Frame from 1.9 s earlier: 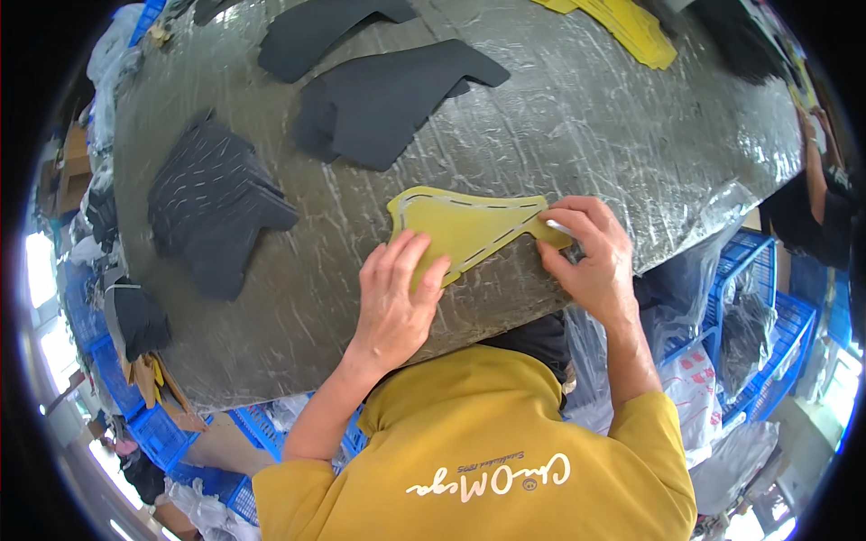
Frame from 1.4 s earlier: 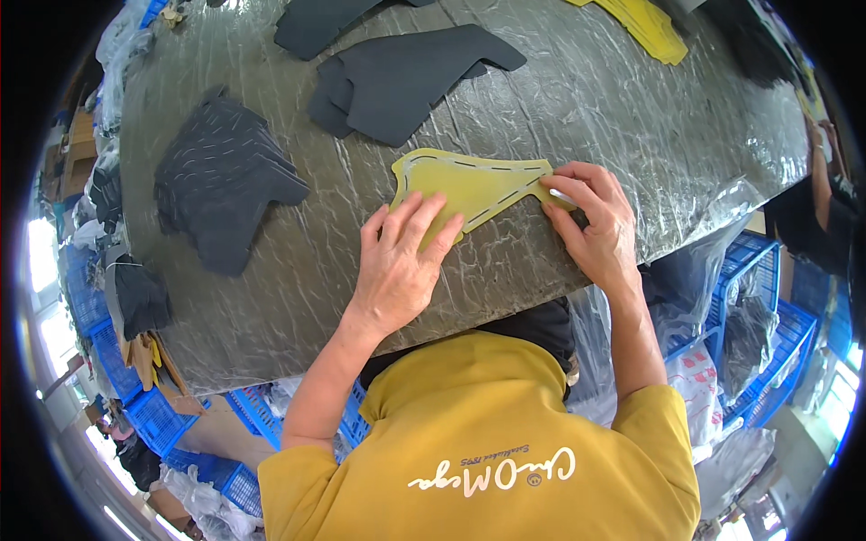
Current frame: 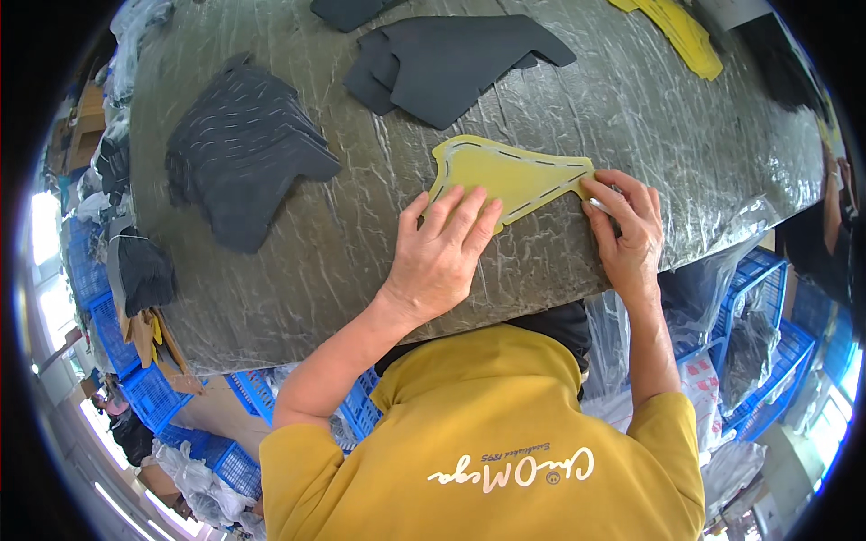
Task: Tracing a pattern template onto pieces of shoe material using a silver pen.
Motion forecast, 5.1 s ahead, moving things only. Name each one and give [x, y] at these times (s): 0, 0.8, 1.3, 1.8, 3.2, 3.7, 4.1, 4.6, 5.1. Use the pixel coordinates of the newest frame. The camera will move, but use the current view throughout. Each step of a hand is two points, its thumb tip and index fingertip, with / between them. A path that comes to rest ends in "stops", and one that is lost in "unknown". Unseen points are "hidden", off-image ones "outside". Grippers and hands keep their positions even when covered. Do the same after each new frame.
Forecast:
silver pen: [599, 206] [612, 198] [535, 239] [555, 218] [626, 171] [654, 163] [487, 162] [484, 142] [504, 117]
left hand: [469, 238]/[494, 203] [448, 210]/[504, 188] [452, 215]/[512, 188] [447, 215]/[509, 188] [442, 213]/[502, 189] [482, 236]/[498, 194] [494, 235]/[507, 198] [507, 237]/[510, 200] [496, 234]/[504, 198]
right hand: [590, 205]/[587, 180] [600, 196]/[597, 175] [500, 243]/[508, 236] [527, 214]/[536, 211] [612, 160]/[610, 166] [641, 147]/[633, 151] [477, 167]/[479, 165] [469, 147]/[475, 146] [485, 122]/[489, 125]

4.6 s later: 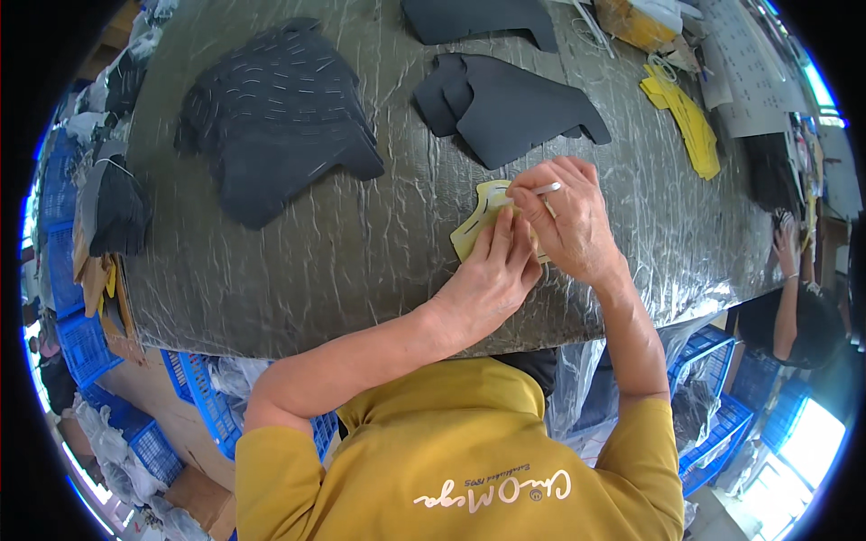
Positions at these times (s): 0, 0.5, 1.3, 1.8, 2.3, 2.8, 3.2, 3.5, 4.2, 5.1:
yellow slotted pattern template: [492, 207] [492, 207] [492, 207] [492, 207] [492, 207] [492, 207] [492, 207] [492, 207] [673, 105] [610, 131]
silver pen: [529, 192] [548, 176] [578, 209] [609, 231] [628, 232] [612, 229] [641, 212] [607, 237] [690, 190] [681, 191]
black shoe material piece: hidden hidden hidden hidden hidden hidden hidden hidden [530, 240] [284, 91]
left hand: [511, 278]/[522, 247] [503, 274]/[519, 243] [493, 270]/[519, 241] [484, 266]/[515, 238] [480, 264]/[514, 236] [481, 265]/[514, 235] [483, 265]/[516, 237] [484, 267]/[514, 234] [457, 254]/[455, 222] [279, 144]/[265, 101]
right hand: [515, 193]/[519, 193] [532, 174]/[533, 178] [564, 202]/[566, 205] [601, 221]/[599, 223] [623, 224]/[622, 226] [605, 222]/[601, 223] [630, 218]/[626, 216] [597, 246]/[605, 235] [685, 184]/[676, 173] [672, 185]/[665, 175]

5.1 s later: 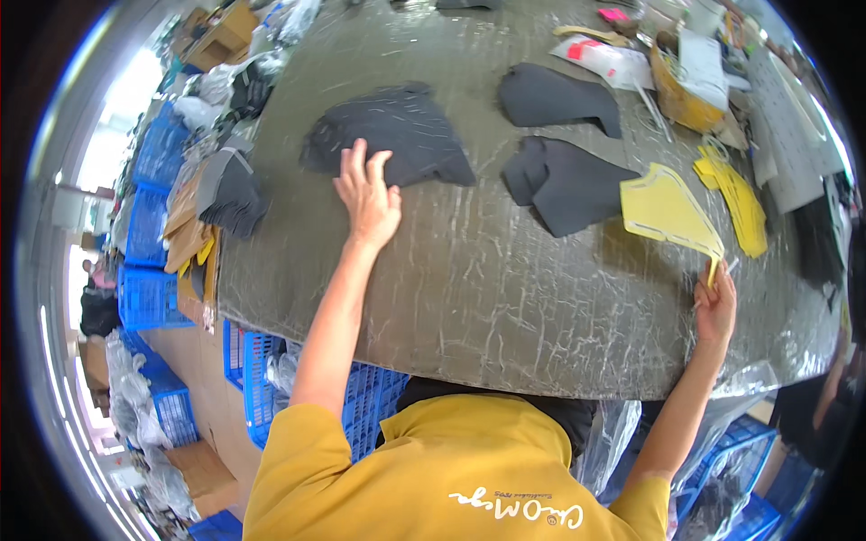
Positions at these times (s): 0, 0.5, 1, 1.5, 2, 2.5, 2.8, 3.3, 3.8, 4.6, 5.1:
yellow slotted pattern template: [670, 214] [701, 200] [558, 294] [568, 292] [570, 293] [574, 291] [575, 288] [575, 287] [575, 286] [591, 287] [591, 287]
silver pen: [725, 268] [730, 276] [650, 305] [638, 314] [631, 330] [640, 330] [639, 327] [632, 325] [625, 328] [594, 330] [591, 332]
black shoe material piece: [582, 185] [586, 190] [578, 260] hidden hidden hidden hidden hidden hidden hidden hidden
left hand: [389, 189]/[383, 151] [553, 245]/[575, 207] [498, 306]/[514, 270] [527, 331]/[551, 285] [525, 329]/[553, 297] [527, 333]/[557, 310] [528, 332]/[559, 312] [524, 330]/[560, 308] [523, 319]/[561, 303] [536, 305]/[582, 294] [539, 307]/[582, 295]
right hand: [717, 262]/[712, 253] [728, 269]/[723, 259] [635, 302]/[643, 292] [630, 316]/[638, 306] [621, 334]/[631, 314] [627, 331]/[635, 312] [629, 328]/[636, 310] [628, 329]/[628, 307] [626, 333]/[626, 308] [572, 326]/[577, 321] [570, 327]/[572, 322]

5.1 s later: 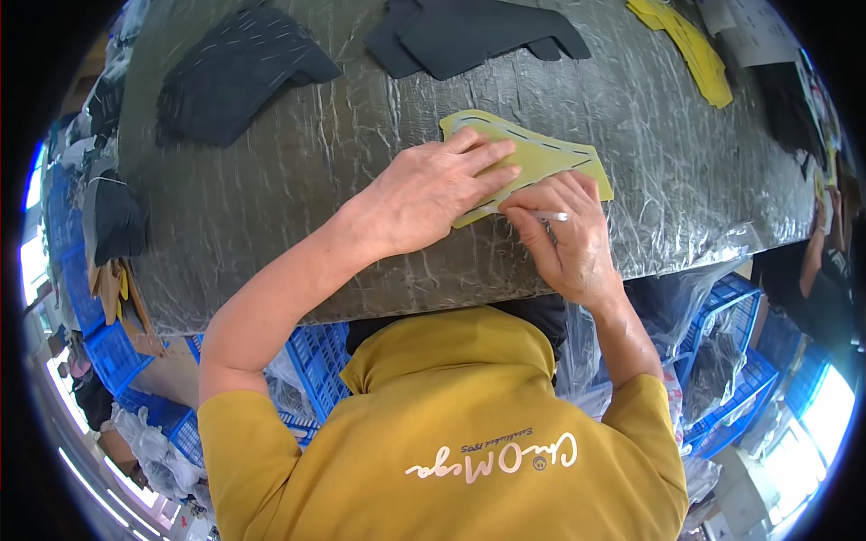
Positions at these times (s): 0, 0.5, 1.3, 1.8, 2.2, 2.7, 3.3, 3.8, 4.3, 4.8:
silver pen: [539, 214] [553, 193] [615, 170] [629, 164] [627, 159] [490, 145] [482, 150] [483, 150] [506, 113] [517, 109]
right hand: [509, 212]/[510, 206] [528, 190]/[535, 189] [599, 160]/[596, 162] [617, 152]/[613, 159] [624, 145]/[620, 150] [478, 150]/[480, 146] [470, 158]/[469, 156] [470, 155]/[474, 156] [488, 118]/[490, 119] [499, 110]/[495, 107]

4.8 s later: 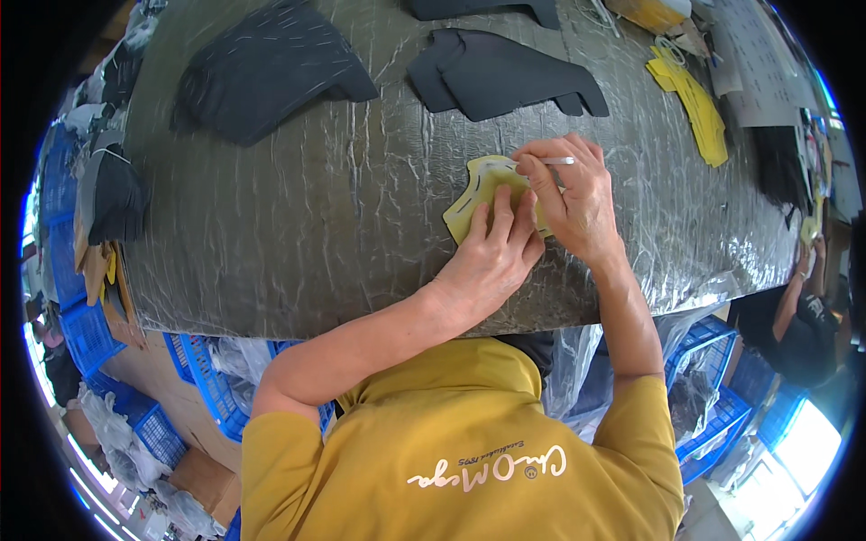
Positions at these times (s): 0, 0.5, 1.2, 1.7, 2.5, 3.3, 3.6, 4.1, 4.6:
yellow slotted pattern template: [511, 188] [511, 188] [511, 188] [511, 188] [515, 178] [657, 108] [647, 107] [651, 118] [494, 198]
silver pen: [541, 161] [579, 185] [626, 207] [628, 209] [652, 213] [691, 200] [688, 195] [688, 203] [609, 210]
black shoe material piece: hidden hidden hidden hidden [567, 226] [473, 186] [275, 91] stops
black shoe material piece: [505, 73] [505, 73] [505, 73] [505, 73] [505, 73] [505, 73] [505, 73] [521, 88] [528, 235]
left hand: [513, 254]/[519, 225] [504, 250]/[517, 219] [493, 244]/[512, 219] [486, 240]/[516, 209] [482, 237]/[506, 195] [390, 212]/[374, 184] [221, 140]/[196, 125] [476, 149]/[504, 111] [414, 240]/[437, 190]
right hand: [525, 159]/[522, 156] [566, 178]/[566, 181] [616, 199]/[613, 200] [618, 200]/[613, 200] [623, 210]/[623, 206] [688, 194]/[677, 180] [685, 191]/[678, 179] [688, 197]/[679, 182] [591, 210]/[598, 196]

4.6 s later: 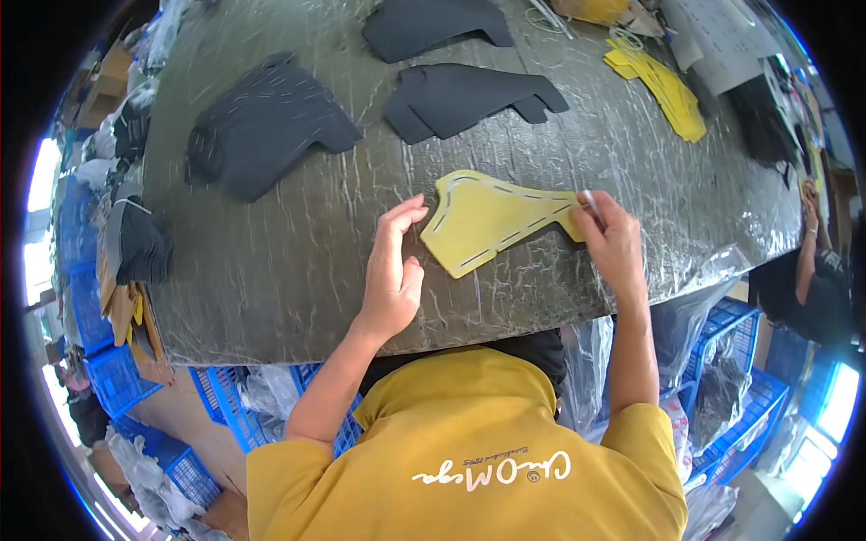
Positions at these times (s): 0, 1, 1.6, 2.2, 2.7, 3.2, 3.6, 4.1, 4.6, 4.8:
yellow slotted pattern template: [491, 218] [498, 223] [500, 218] [499, 214] [499, 213] [501, 216] [504, 216] stops
silver pen: [594, 207] [576, 235] [582, 239] [580, 240] [581, 240] [578, 239] [582, 239] [522, 262] [540, 244] [571, 234]
left hand: [412, 261]/[424, 213] [456, 274]/[480, 236] [463, 272]/[483, 247] [459, 271]/[487, 246] [458, 271]/[485, 243] [446, 254]/[479, 226] [443, 244]/[485, 221] [457, 243]/[505, 221] [449, 238]/[503, 220] [446, 236]/[502, 222]
right hand: [576, 210]/[581, 196] [562, 255]/[572, 225] [570, 252]/[573, 223] [569, 250]/[570, 224] [571, 246]/[571, 221] [568, 245]/[567, 221] [571, 243]/[573, 226] [496, 263]/[500, 255] [524, 242]/[526, 239] [554, 226]/[553, 225]

